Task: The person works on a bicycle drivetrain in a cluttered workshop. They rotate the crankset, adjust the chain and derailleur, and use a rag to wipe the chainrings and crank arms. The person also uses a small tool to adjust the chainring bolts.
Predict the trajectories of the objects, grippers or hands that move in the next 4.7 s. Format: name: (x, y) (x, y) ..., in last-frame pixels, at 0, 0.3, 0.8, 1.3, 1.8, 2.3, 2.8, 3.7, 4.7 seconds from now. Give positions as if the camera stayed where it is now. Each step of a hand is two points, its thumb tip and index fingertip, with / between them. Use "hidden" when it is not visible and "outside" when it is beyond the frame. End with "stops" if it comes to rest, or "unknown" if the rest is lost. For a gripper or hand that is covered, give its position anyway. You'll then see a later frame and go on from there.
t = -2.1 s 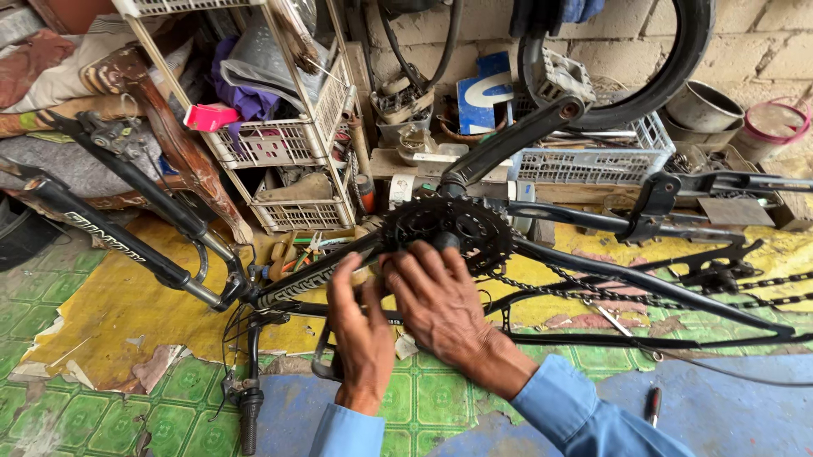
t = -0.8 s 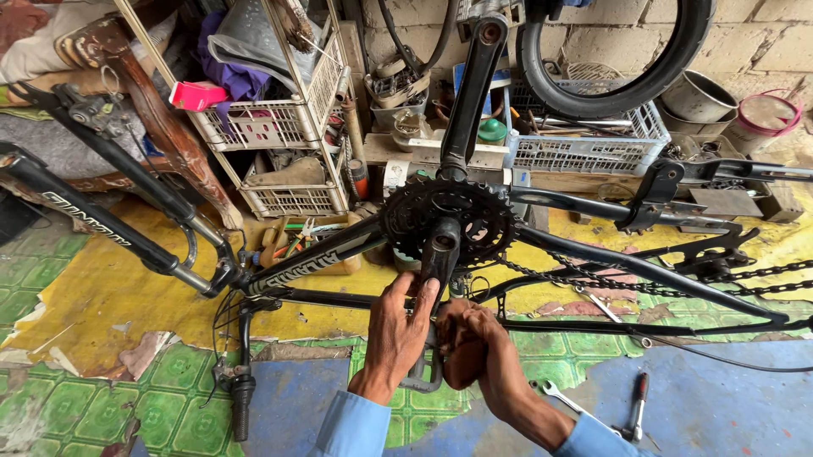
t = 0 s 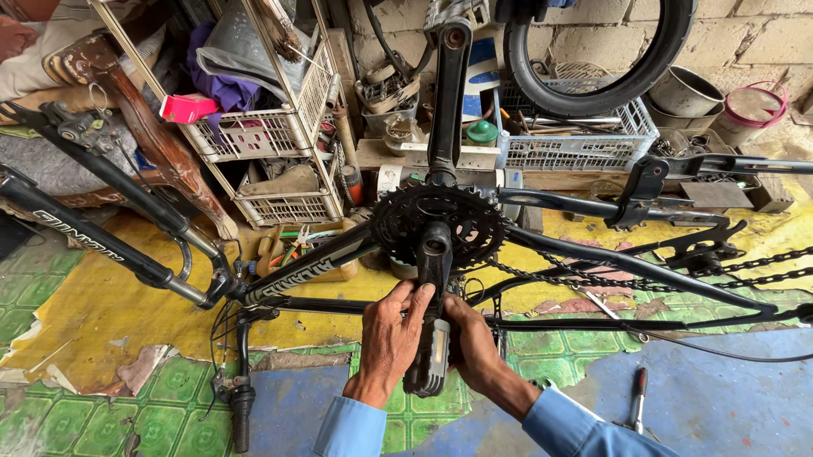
reddish-brown rag: (455, 338) (451, 344) (439, 334) (472, 330) (452, 275) (452, 296) (463, 215) (424, 218) (460, 260)
left hand: (428, 284)/(426, 290) (428, 285)/(425, 288) (409, 286)/(404, 282) (436, 290)/(436, 292) (432, 292)/(430, 294) (430, 293)/(428, 293) (431, 291)/(427, 286) (428, 290)/(419, 284) (422, 287)/(412, 285)
right hand: (448, 305)/(428, 300) (439, 305)/(427, 312) (447, 323)/(443, 301) (471, 307)/(463, 298) (455, 290)/(460, 269) (463, 306)/(458, 286) (491, 237)/(471, 215) (457, 263)/(422, 224) (469, 301)/(448, 268)

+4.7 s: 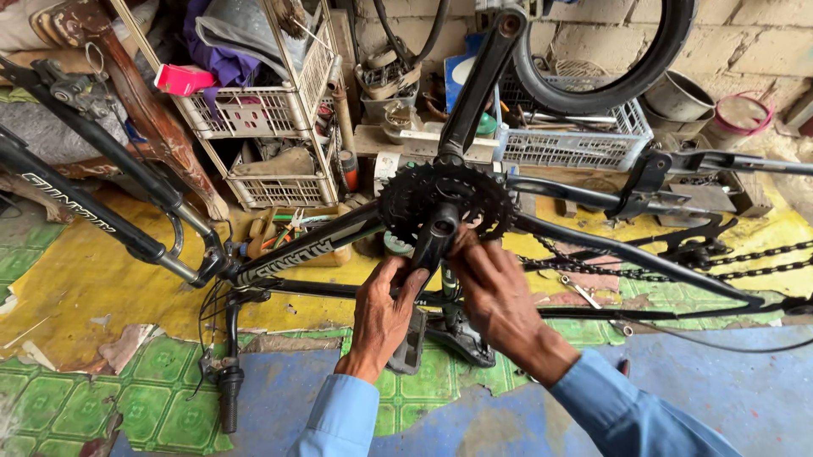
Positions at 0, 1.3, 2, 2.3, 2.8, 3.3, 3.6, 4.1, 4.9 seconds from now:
reddish-brown rag: (462, 245) (468, 228) (452, 211) (465, 233) (467, 236) (469, 201) (459, 196) (478, 248) (476, 209)
left hand: (424, 270)/(413, 268) (395, 272)/(376, 246) (388, 247)/(382, 211) (396, 250)/(374, 240) (365, 213)/(363, 215) (397, 184)/(392, 186) (405, 178)/(392, 180) (405, 180)/(389, 175) (396, 185)/(369, 177)
right hand: (469, 286)/(451, 252) (475, 262)/(459, 235) (469, 247)/(451, 202) (480, 266)/(460, 234) (487, 267)/(451, 228) (485, 250)/(455, 208) (497, 248)/(459, 206) (499, 267)/(471, 240) (479, 253)/(462, 214)

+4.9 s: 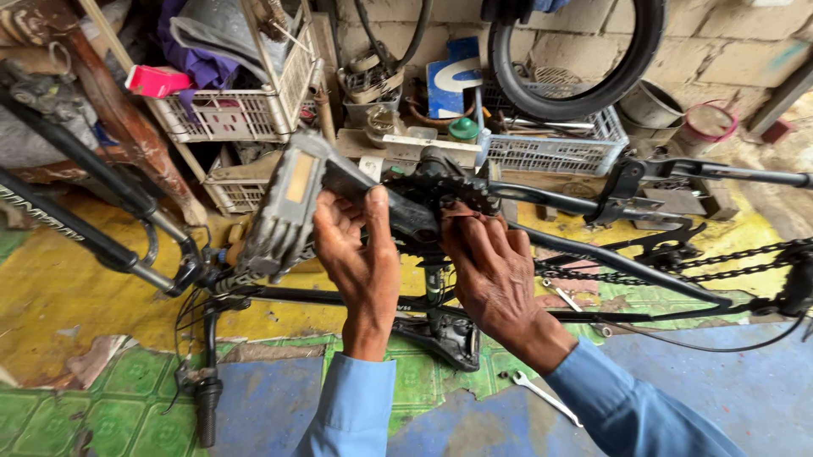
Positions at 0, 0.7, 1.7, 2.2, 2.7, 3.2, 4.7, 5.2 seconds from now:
reddish-brown rag: (459, 216) (441, 244) (397, 257) (422, 265) (450, 274) (380, 323) (450, 190) (454, 255)
left hand: (378, 192)/(350, 184) (355, 206)/(343, 203) (360, 206)/(349, 204) (456, 226)/(438, 187) (424, 220)/(424, 204) (406, 239)/(395, 249) (426, 241)/(415, 235) (425, 244)/(407, 241)
right hand: (461, 259)/(444, 220) (453, 276)/(428, 248) (424, 292)/(405, 245) (423, 316)/(422, 290) (457, 269)/(462, 251) (402, 346)/(399, 308) (478, 239)/(447, 206) (465, 286)/(449, 263)

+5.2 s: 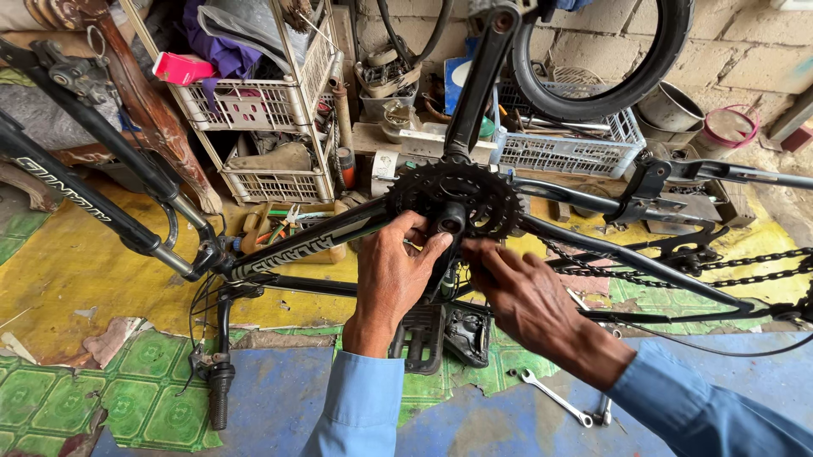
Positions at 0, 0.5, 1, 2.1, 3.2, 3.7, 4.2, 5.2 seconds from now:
reddish-brown rag: (475, 249) (440, 207) (381, 215) (405, 245) (491, 286) (464, 262) (468, 273) (461, 258)
left hand: (448, 237)/(429, 234) (433, 231)/(444, 204) (391, 216)/(380, 205) (405, 247)/(411, 240) (485, 273)/(473, 277) (440, 271)/(420, 258) (438, 278)/(423, 256) (449, 275)/(435, 256)
right hand: (486, 280)/(470, 257) (438, 238)/(445, 209) (435, 329)/(461, 288) (428, 331)/(440, 289) (489, 300)/(493, 275) (467, 286)/(456, 240) (467, 281)/(467, 278) (468, 285)/(469, 240)

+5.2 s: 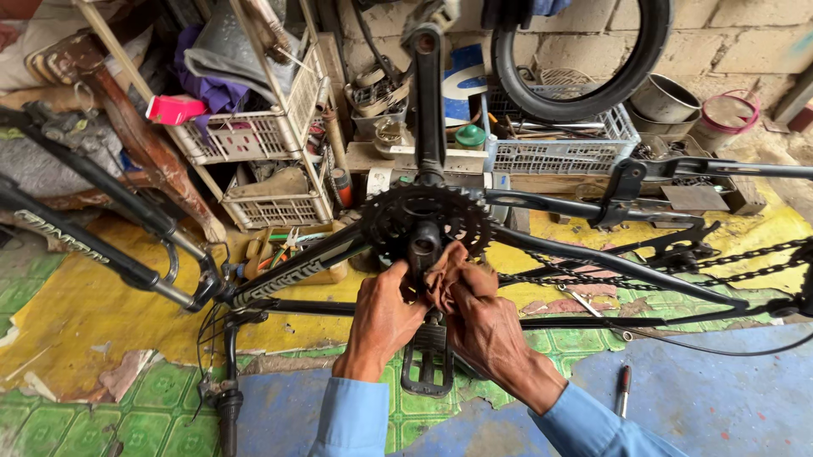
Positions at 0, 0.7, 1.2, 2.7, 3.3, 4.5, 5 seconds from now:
reddish-brown rag: (447, 274) (440, 223) (466, 270) (420, 306) (383, 266) (411, 298) (417, 261)
left hand: (434, 292)/(420, 275) (436, 295)/(418, 279) (419, 261)/(401, 264) (415, 284)/(425, 287) (369, 253)/(377, 239) (395, 267)/(396, 273) (411, 241)/(416, 250)
right hand: (456, 301)/(452, 256) (428, 262)/(425, 225) (482, 293)/(481, 285) (413, 437)/(405, 417) (414, 416)/(409, 399) (422, 410)/(411, 368) (427, 406)/(420, 373)

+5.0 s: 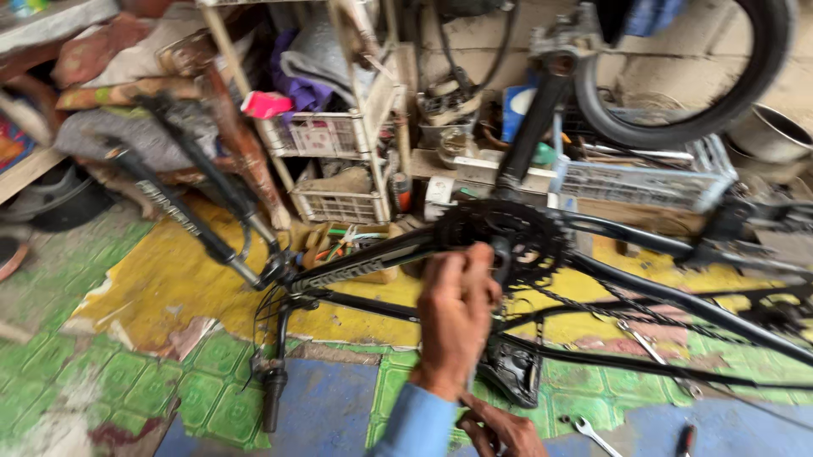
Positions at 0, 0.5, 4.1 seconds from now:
black bicycle crankset with pedals: (500, 246) (518, 241) (501, 244)
reddish-brown rag: (486, 277) (473, 273) (398, 321)
left hand: (483, 256)/(486, 265) (467, 275)/(465, 257) (400, 309)/(400, 299)
right hand: (468, 424)/(465, 389) (477, 412)/(481, 403) (467, 358)/(473, 339)

